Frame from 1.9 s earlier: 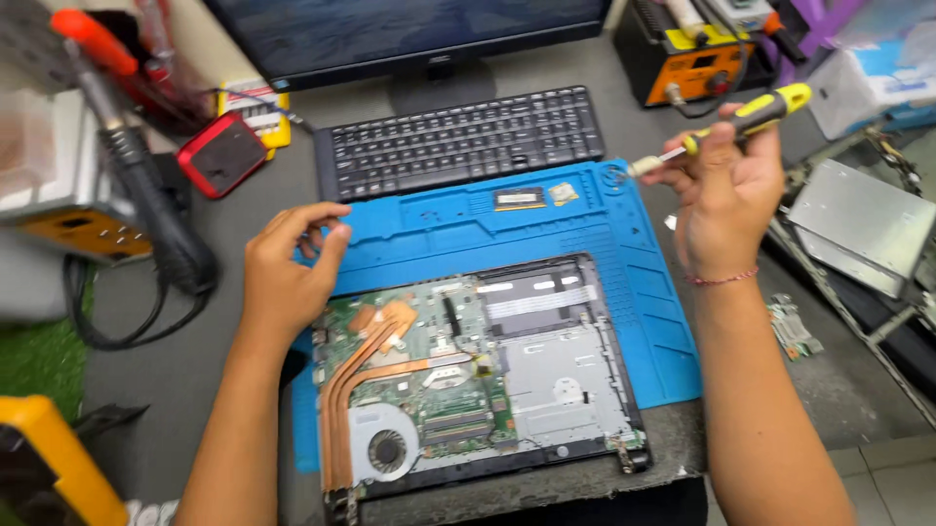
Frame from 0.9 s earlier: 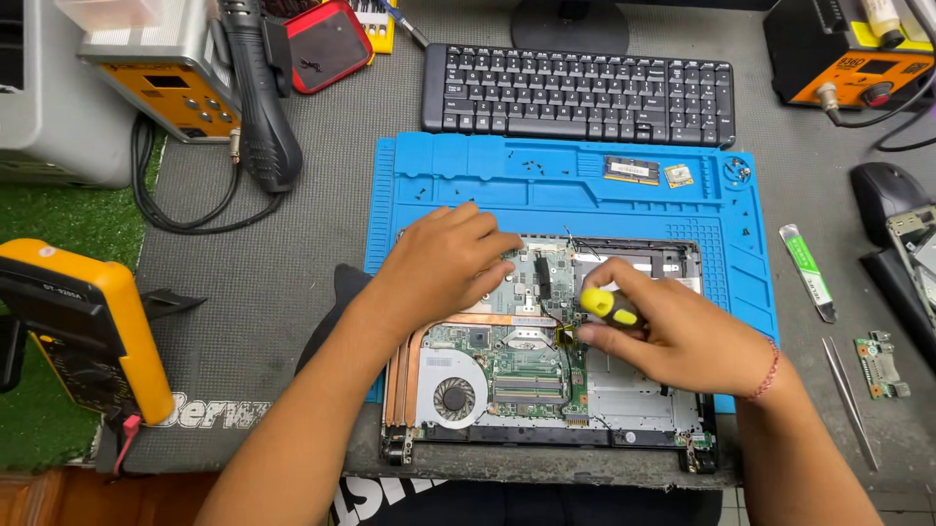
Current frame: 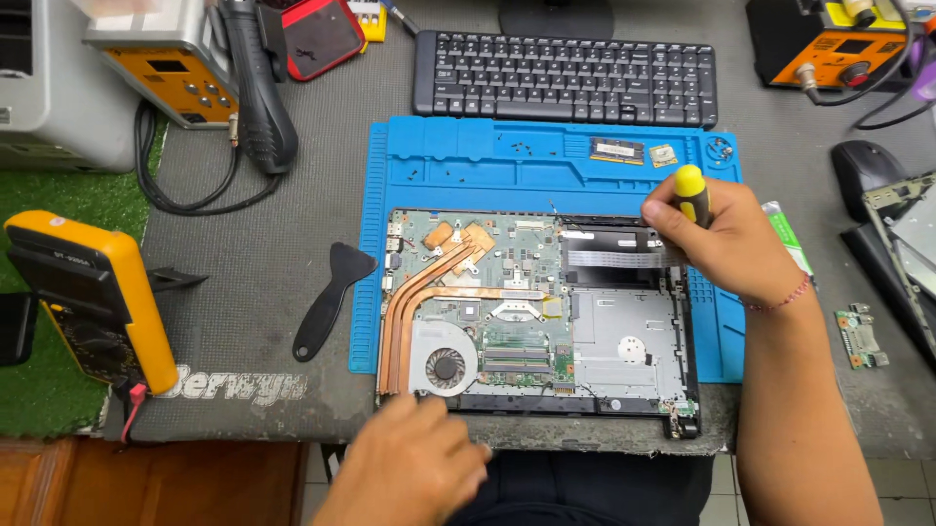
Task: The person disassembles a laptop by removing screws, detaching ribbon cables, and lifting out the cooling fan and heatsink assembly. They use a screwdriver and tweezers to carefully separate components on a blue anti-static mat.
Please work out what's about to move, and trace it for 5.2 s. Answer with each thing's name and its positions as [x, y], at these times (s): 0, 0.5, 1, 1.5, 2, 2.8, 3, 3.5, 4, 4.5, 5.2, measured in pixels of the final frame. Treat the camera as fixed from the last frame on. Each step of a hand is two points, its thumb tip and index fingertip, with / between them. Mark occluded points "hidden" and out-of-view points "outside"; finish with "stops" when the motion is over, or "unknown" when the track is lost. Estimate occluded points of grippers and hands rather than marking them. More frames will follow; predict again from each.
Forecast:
yellow and black screwdriver: [693, 206] [685, 216] [688, 201] [690, 199] [697, 199] [694, 203] [693, 202] [702, 192] [694, 189] [684, 185] [691, 216]
silver laptop cooling fan: [443, 362] [443, 362] [443, 362] [443, 362] [443, 362] [443, 362] [443, 362] [440, 364] [438, 369] [434, 372] [290, 312]
left hand: [484, 462]/[471, 457] [462, 426]/[454, 415] [399, 329]/[402, 318] [432, 332]/[463, 329] [442, 322]/[456, 340] [460, 310]/[452, 334] [453, 316]/[454, 334] [450, 395]/[438, 312] [439, 413]/[417, 320] [438, 412]/[428, 318] [231, 354]/[307, 253]
right hand: [647, 206]/[657, 228] [688, 206]/[661, 202] [688, 188]/[665, 177] [688, 185]/[667, 173] [695, 186]/[679, 175] [691, 183]/[675, 174] [689, 184]/[674, 172] [693, 177]/[675, 158] [693, 174]/[699, 201] [694, 161]/[657, 144] [680, 140]/[662, 132]

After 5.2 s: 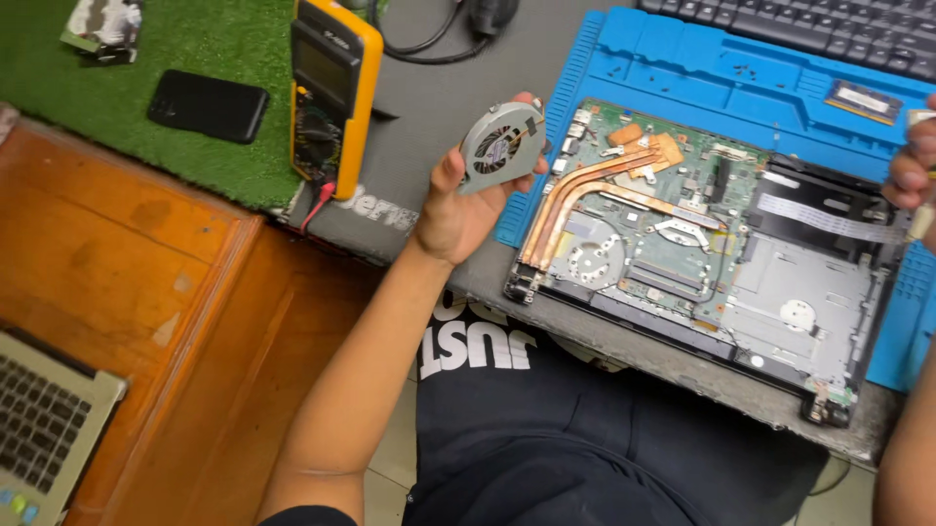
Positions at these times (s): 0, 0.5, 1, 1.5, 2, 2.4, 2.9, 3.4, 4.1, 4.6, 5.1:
yellow and black screwdriver: [926, 212] outside outside outside [804, 99] [722, 53] [732, 67] [762, 89] [849, 52] [841, 58] [833, 101]
silver laptop cooling fan: [500, 146] [675, 67] [673, 35] [666, 33] stops
left hand: [457, 155]/[525, 103] [665, 118]/outside [656, 70]/outside [641, 63]/[646, 63] [622, 84]/[636, 82] [627, 74]/[637, 74] [649, 41]/[697, 17] [627, 59]/[678, 33] [649, 85]/[646, 84] [647, 86]/[639, 87] [644, 88]/[638, 89]
right hand: outside/[933, 101] outside outside outside [785, 97]/[809, 79] [707, 51]/[741, 31] [689, 81]/[760, 46] [726, 101]/[790, 67] [853, 24]/[890, 23] [850, 28]/[888, 33] [860, 76]/[819, 96]

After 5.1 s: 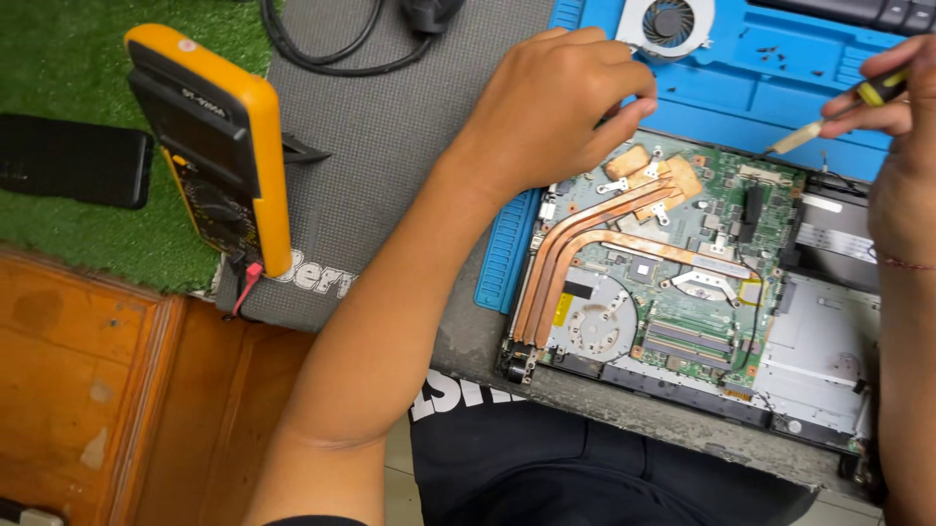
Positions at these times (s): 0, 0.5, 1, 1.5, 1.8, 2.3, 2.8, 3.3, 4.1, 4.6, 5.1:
yellow and black screwdriver: [883, 88] [881, 85] [879, 82] [874, 85] [866, 86] [914, 80] [831, 124] outside [887, 89] [772, 129] [792, 96]
left hand: [647, 105]/[639, 104] [646, 105]/[635, 105] [641, 113]/[631, 115] [646, 110]/[634, 114] [644, 111]/[632, 114] [646, 111]/[633, 114] [749, 131]/[720, 125] [663, 1]/[637, 14] [719, 133]/[711, 110] [693, 85]/[708, 42] [674, 72]/[700, 40]

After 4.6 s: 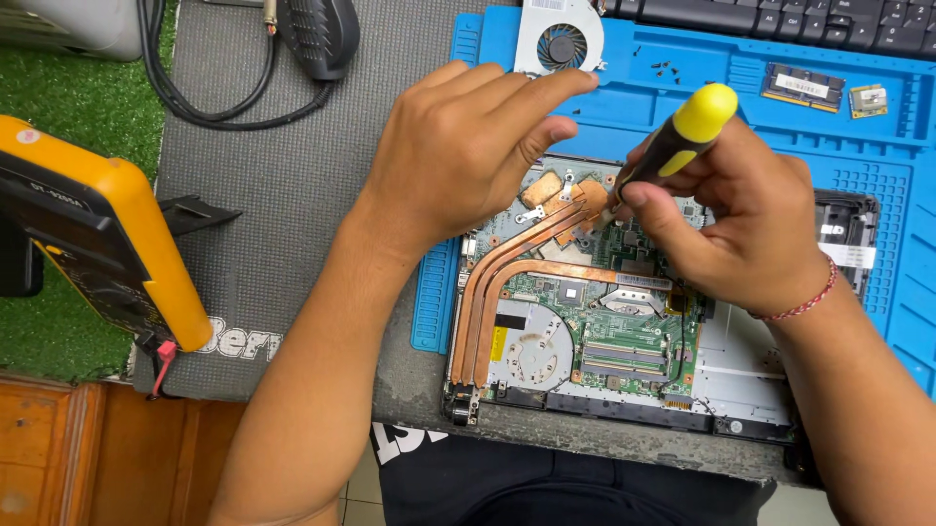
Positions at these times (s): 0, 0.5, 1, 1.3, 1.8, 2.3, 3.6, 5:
yellow and black screwdriver: [663, 153] [674, 122] [663, 127] [642, 134] [638, 146] [851, 215] hidden [694, 344]
left hand: [575, 124]/[585, 80] [561, 109]/[579, 78] [559, 109]/[578, 77] [605, 126]/[660, 35] [643, 129]/[724, 106] [603, 141]/[677, 84] [670, 359]/[793, 390] [830, 461]/[711, 367]
right hand: [631, 185]/[643, 161] [650, 138]/[658, 115] [623, 150]/[647, 120] [601, 160]/[635, 138] [602, 149]/[639, 141] [782, 226]/[785, 209] [614, 309]/[633, 301] [646, 323]/[648, 311]

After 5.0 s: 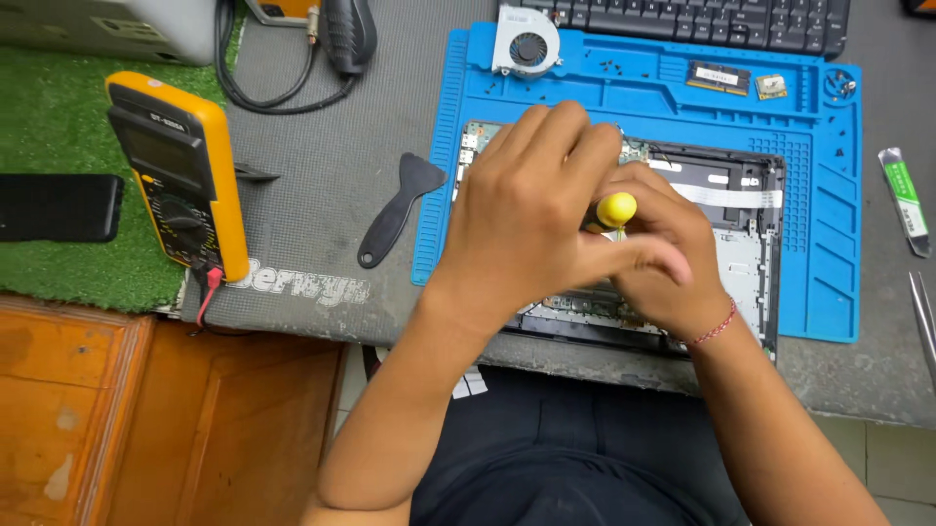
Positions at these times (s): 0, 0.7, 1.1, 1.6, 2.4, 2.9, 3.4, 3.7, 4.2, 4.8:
yellow and black screwdriver: [611, 213] [613, 210] [613, 209] [584, 216] [595, 211] [708, 220] [721, 243] [718, 245] [701, 210] [679, 149]
left hand: [685, 252]/[601, 189] [619, 217]/[647, 149] [664, 262]/[620, 190] [639, 245]/[576, 200] [662, 235]/[583, 196] [582, 266]/[582, 242] [631, 252]/[623, 238] [626, 272]/[617, 238] [542, 250]/[540, 232] [528, 236]/[526, 220]
right hand: [590, 228]/[588, 214] [607, 224]/[588, 199] [587, 224]/[607, 224] [592, 234]/[583, 203] [585, 241]/[576, 202] [724, 226]/[751, 183] [728, 260]/[755, 213] [732, 258]/[758, 211] [691, 215]/[730, 193] [657, 160]/[711, 132]

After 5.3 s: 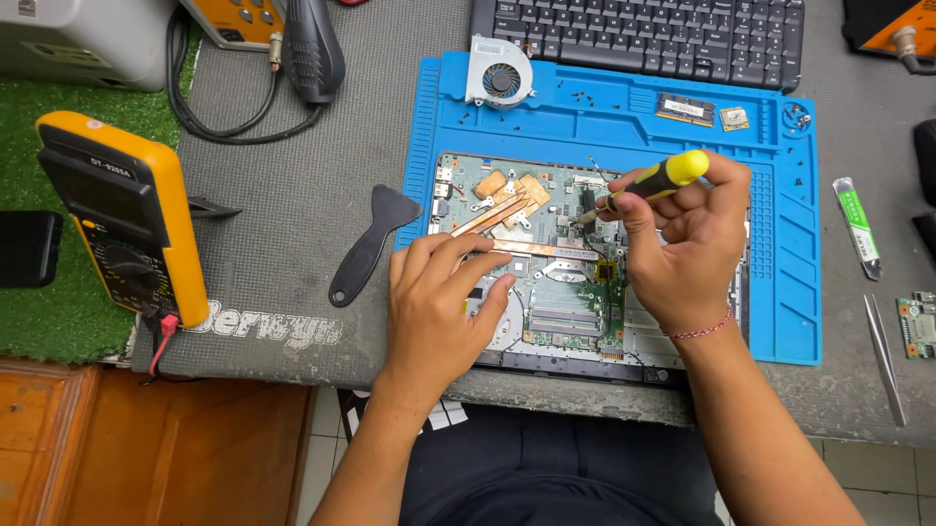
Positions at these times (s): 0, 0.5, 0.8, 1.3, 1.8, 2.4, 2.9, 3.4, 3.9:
yellow and black screwdriver: [643, 188] [627, 182] [632, 178] [621, 171] [631, 177] [634, 178] [625, 175] [637, 181] [625, 188]
left hand: [510, 276]/[508, 259] [569, 286]/[568, 249] [601, 298]/[586, 244] [599, 119]/[593, 131] [622, 164]/[673, 144] [643, 164]/[679, 151] [681, 192]/[662, 154] [686, 208]/[670, 155] [687, 219]/[692, 131]
right hand: [623, 195]/[675, 170] [585, 210]/[646, 172] [591, 205]/[652, 167] [586, 217]/[642, 161] [588, 216]/[639, 170] [591, 207]/[643, 171] [605, 197]/[617, 179] [587, 222]/[600, 189] [594, 216]/[603, 190]

